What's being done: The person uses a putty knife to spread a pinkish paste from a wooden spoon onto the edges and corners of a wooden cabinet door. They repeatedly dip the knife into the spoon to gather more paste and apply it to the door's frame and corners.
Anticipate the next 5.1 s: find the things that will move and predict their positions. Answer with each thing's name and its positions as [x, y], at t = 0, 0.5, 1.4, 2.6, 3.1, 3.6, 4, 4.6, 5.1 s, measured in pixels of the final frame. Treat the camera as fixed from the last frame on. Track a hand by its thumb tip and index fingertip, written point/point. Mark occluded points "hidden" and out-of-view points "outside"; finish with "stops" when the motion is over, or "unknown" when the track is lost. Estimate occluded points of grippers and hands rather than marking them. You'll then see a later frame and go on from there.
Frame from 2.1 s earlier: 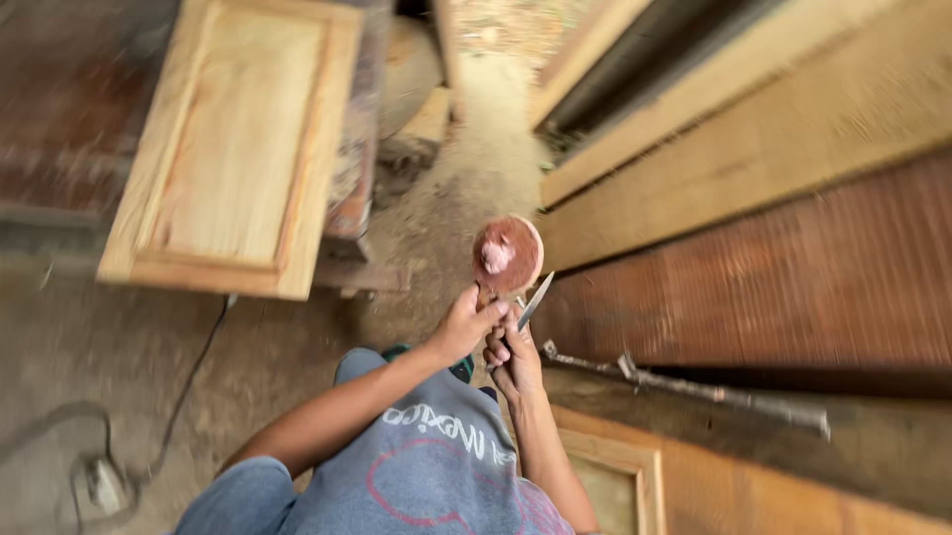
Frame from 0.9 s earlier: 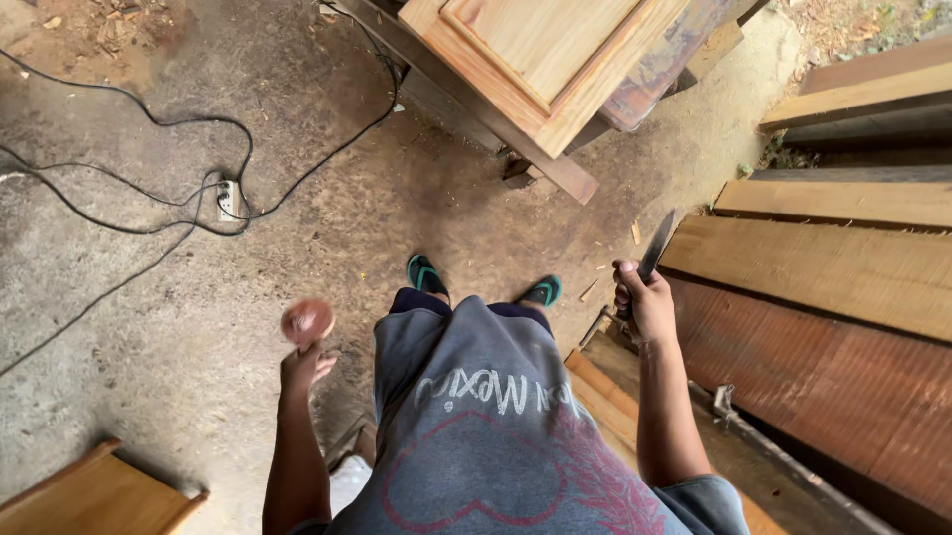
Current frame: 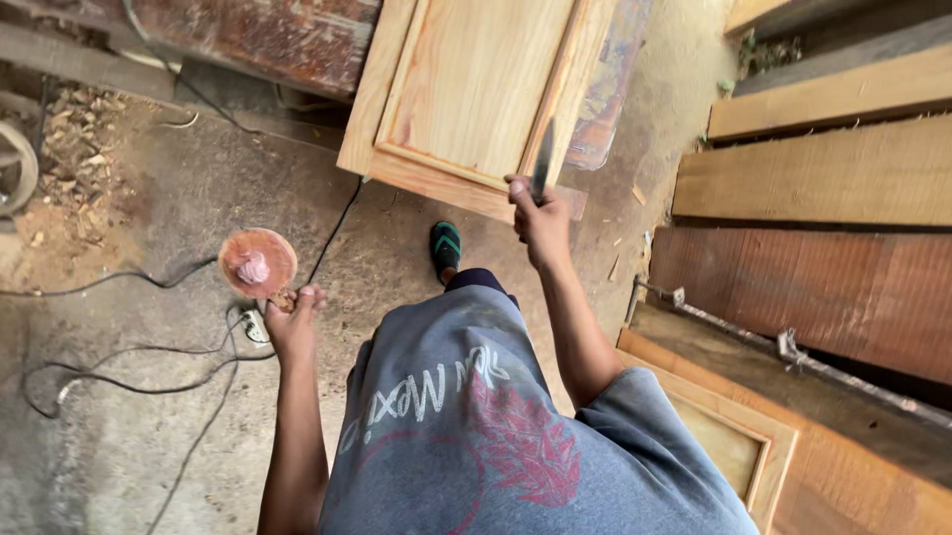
round wooden spoon with pink paste: [257, 265] [299, 128] [327, 106] [298, 98] [238, 1] [356, 111] [364, 133] [375, 151] [356, 86]
dark-handled putty knife: [540, 174] [586, 228] [540, 263] [532, 236] [413, 226] [325, 203] [331, 187] [339, 188] [377, 205]
pale wooden panelled cabinet door: [479, 77] [479, 77] [479, 77] [461, 65] [405, 27] outside stops
left hand: [307, 289]/[297, 295] [333, 169]/[327, 158] [317, 143]/[305, 144] [307, 143]/[301, 126] [234, 55]/[225, 48] [310, 133]/[307, 126] [315, 150]/[311, 142] [324, 162]/[325, 152] [315, 113]/[307, 106]
right hand: [517, 185]/[509, 185] [570, 219]/[564, 219] [523, 254]/[527, 251] [507, 232]/[510, 227] [397, 226]/[415, 228] [325, 206]/[338, 183] [323, 200]/[334, 183] [331, 203]/[344, 189] [369, 220]/[377, 204]

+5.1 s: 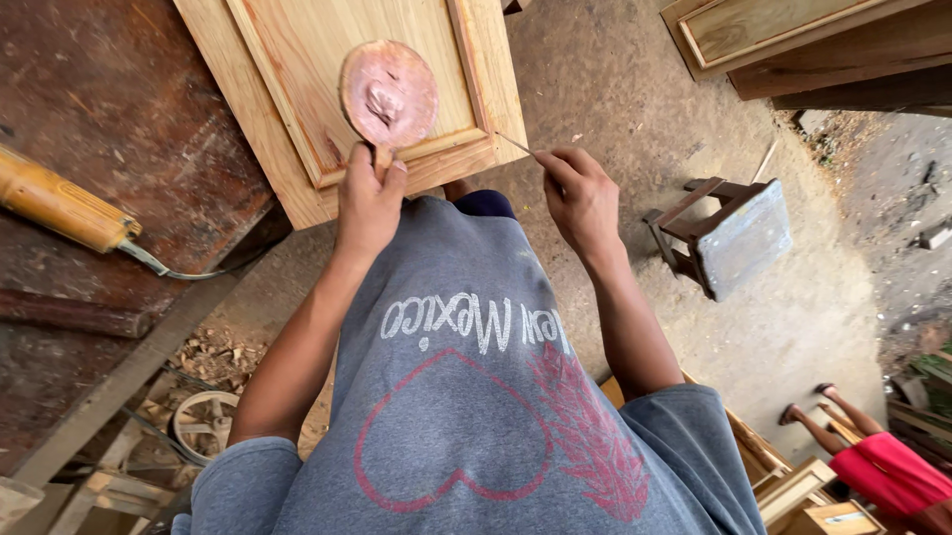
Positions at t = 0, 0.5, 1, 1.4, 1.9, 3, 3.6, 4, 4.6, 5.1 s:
round wooden spoon with pink paste: [388, 97] [363, 112] [366, 107] [354, 107] [342, 108] [313, 130] [316, 126] [324, 127] [314, 126] [369, 130]
dark-handled putty knife: [538, 158] [530, 155] [544, 159] [548, 154] [544, 146] [541, 143] [537, 151] [547, 134] [539, 147] [553, 184]
left hand: [399, 161]/[384, 164] [378, 173]/[368, 171] [380, 167]/[369, 166] [370, 170]/[361, 172] [360, 174]/[351, 172] [336, 193]/[327, 189] [333, 187]/[324, 186] [338, 187]/[331, 186] [331, 187]/[327, 183] [371, 184]/[364, 185]
right hand: [548, 174]/[540, 157] [531, 169]/[524, 152] [534, 171]/[525, 151] [538, 167]/[527, 149] [536, 152]/[525, 143] [529, 147]/[530, 148] [535, 149]/[524, 140] [536, 130]/[517, 128] [530, 143]/[519, 143] [557, 198]/[561, 184]

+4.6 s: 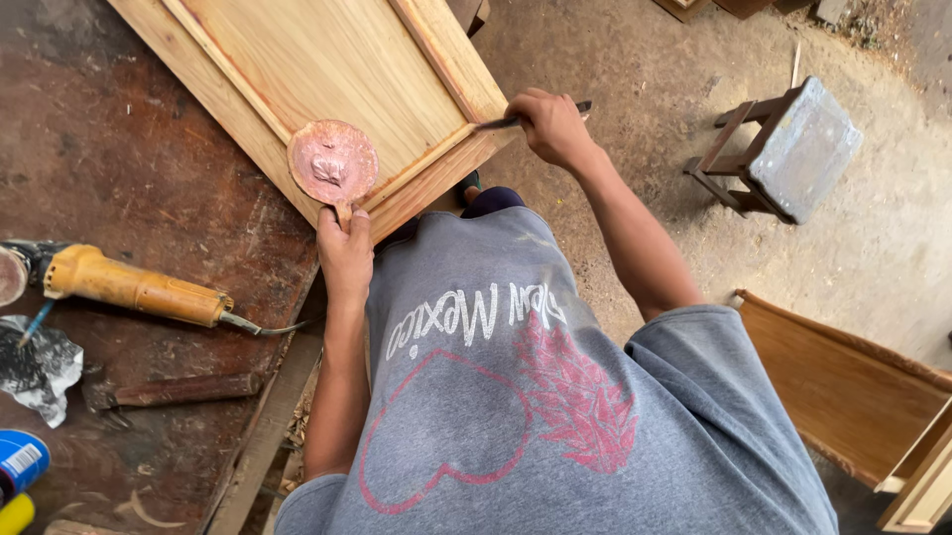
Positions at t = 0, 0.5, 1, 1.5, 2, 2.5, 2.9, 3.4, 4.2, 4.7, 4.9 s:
round wooden spoon with pink paste: [333, 163] [378, 151] [499, 107] [770, 121] outside outside outside outside outside outside outside
dark-handled putty knife: [530, 116] [554, 143] [653, 173] [747, 215] [895, 176] outside outside outside outside outside outside
left hand: [362, 209]/[358, 208] [393, 197]/[388, 200] [510, 174]/[503, 161] [748, 194]/[756, 165] [908, 147]/[925, 123] outside outside outside outside outside outside
right hand: [520, 116]/[511, 120] [563, 154]/[562, 141] [650, 185]/[647, 173] [744, 207]/[739, 196] [892, 172]/[883, 152] outside outside outside outside outside outside

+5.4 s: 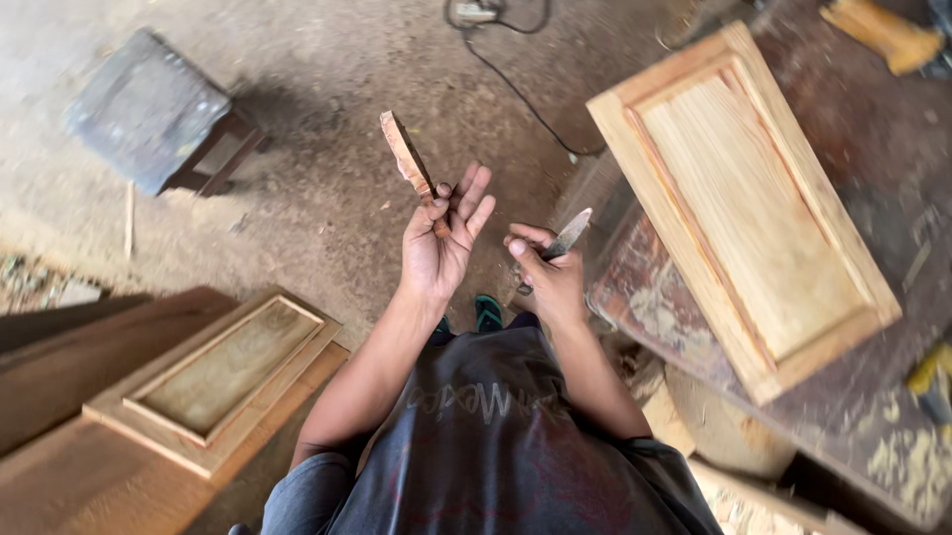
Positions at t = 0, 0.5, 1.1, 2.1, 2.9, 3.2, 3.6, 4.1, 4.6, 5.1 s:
round wooden spoon with pink paste: [408, 156] [472, 205] [602, 229] [681, 246] [650, 217] [630, 191] [602, 212] [502, 251] [615, 266] [742, 318]
dark-handled putty knife: [555, 250] [593, 302] [878, 408] [891, 323] [869, 346] [826, 362] [819, 381] [675, 319] [731, 321] [790, 392]
pale wooden panelled cabinet door: [744, 213] [744, 213] [744, 213] [716, 207] [710, 221] [705, 246] [712, 244] [705, 204] [725, 208] [749, 237]
left hand: [446, 203]/[445, 197] [489, 259]/[490, 251] [614, 277]/[609, 273] [680, 290]/[674, 278] [657, 257]/[651, 252] [633, 230]/[628, 228] [601, 257]/[600, 251] [507, 288]/[501, 282] [613, 309]/[602, 297] [715, 356]/[703, 349]
right hand: [513, 243]/[513, 228] [564, 287]/[560, 282] [855, 381]/[852, 382] [873, 311]/[874, 322] [850, 340]/[852, 342] [802, 352]/[807, 366] [796, 366]/[812, 368] [652, 313]/[668, 315] [708, 316]/[709, 301] [787, 405]/[793, 387]

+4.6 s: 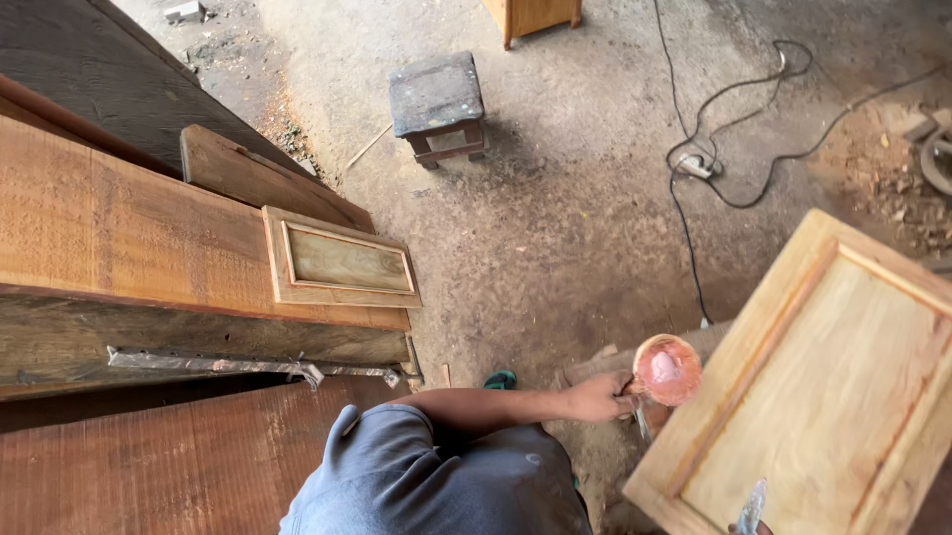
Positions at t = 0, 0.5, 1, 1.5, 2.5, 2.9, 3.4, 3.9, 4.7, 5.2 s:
round wooden spoon with pink paste: [666, 370] [761, 499] outside [776, 507] [769, 478] [770, 488] [775, 494] [779, 499] [777, 489] [779, 498]
dark-handled putty knife: [751, 511] outside outside outside outside outside outside outside outside outside
pale wooden panelled cabinet door: [811, 394] [814, 435] stops
left hand: [639, 403]/[638, 391] [708, 508]/[699, 494] outside/[728, 517] [726, 514]/[720, 504] [720, 478]/[721, 475] [722, 482]/[721, 479] [727, 487]/[726, 484] stops
right hand: [730, 488]/[740, 476] outside outside outside outside outside outside outside outside outside

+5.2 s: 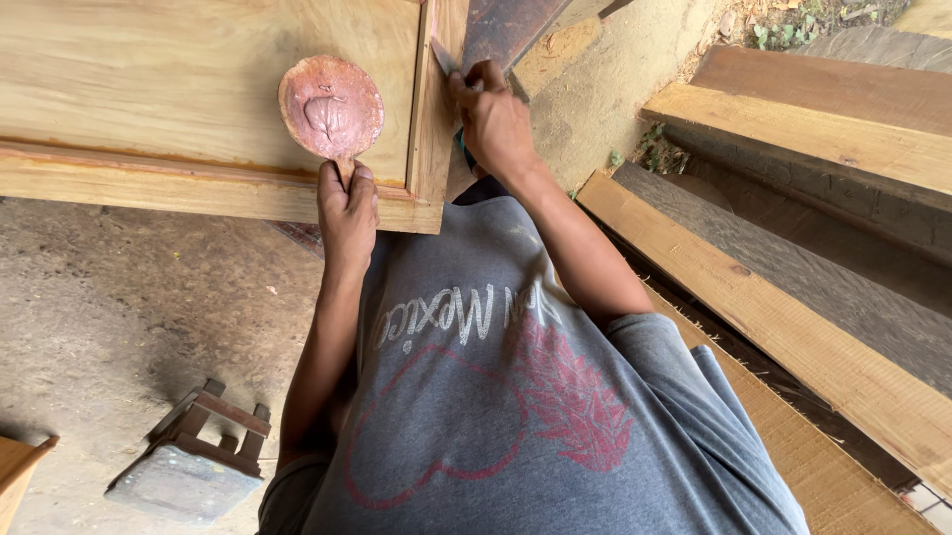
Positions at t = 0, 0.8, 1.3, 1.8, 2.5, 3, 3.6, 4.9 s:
round wooden spoon with pink paste: [332, 108] [324, 118] [318, 121] [322, 115] [321, 121] [318, 124] [321, 123] [325, 144]
dark-handled putty knife: [454, 74] [460, 29] [452, 39] [455, 63] [447, 40] [449, 36] [446, 59] [492, 29]
left hand: [365, 168]/[362, 170] [358, 176]/[356, 175] [352, 179]/[349, 181] [357, 175]/[354, 176] [355, 179]/[352, 178] [355, 181]/[352, 182] [358, 181]/[355, 182] [368, 194]/[363, 196]
right hand: [480, 89]/[458, 75] [473, 56]/[457, 33] [472, 59]/[454, 38] [462, 84]/[451, 64] [456, 74]/[447, 44] [457, 59]/[449, 25] [461, 81]/[448, 66] [517, 32]/[487, 27]

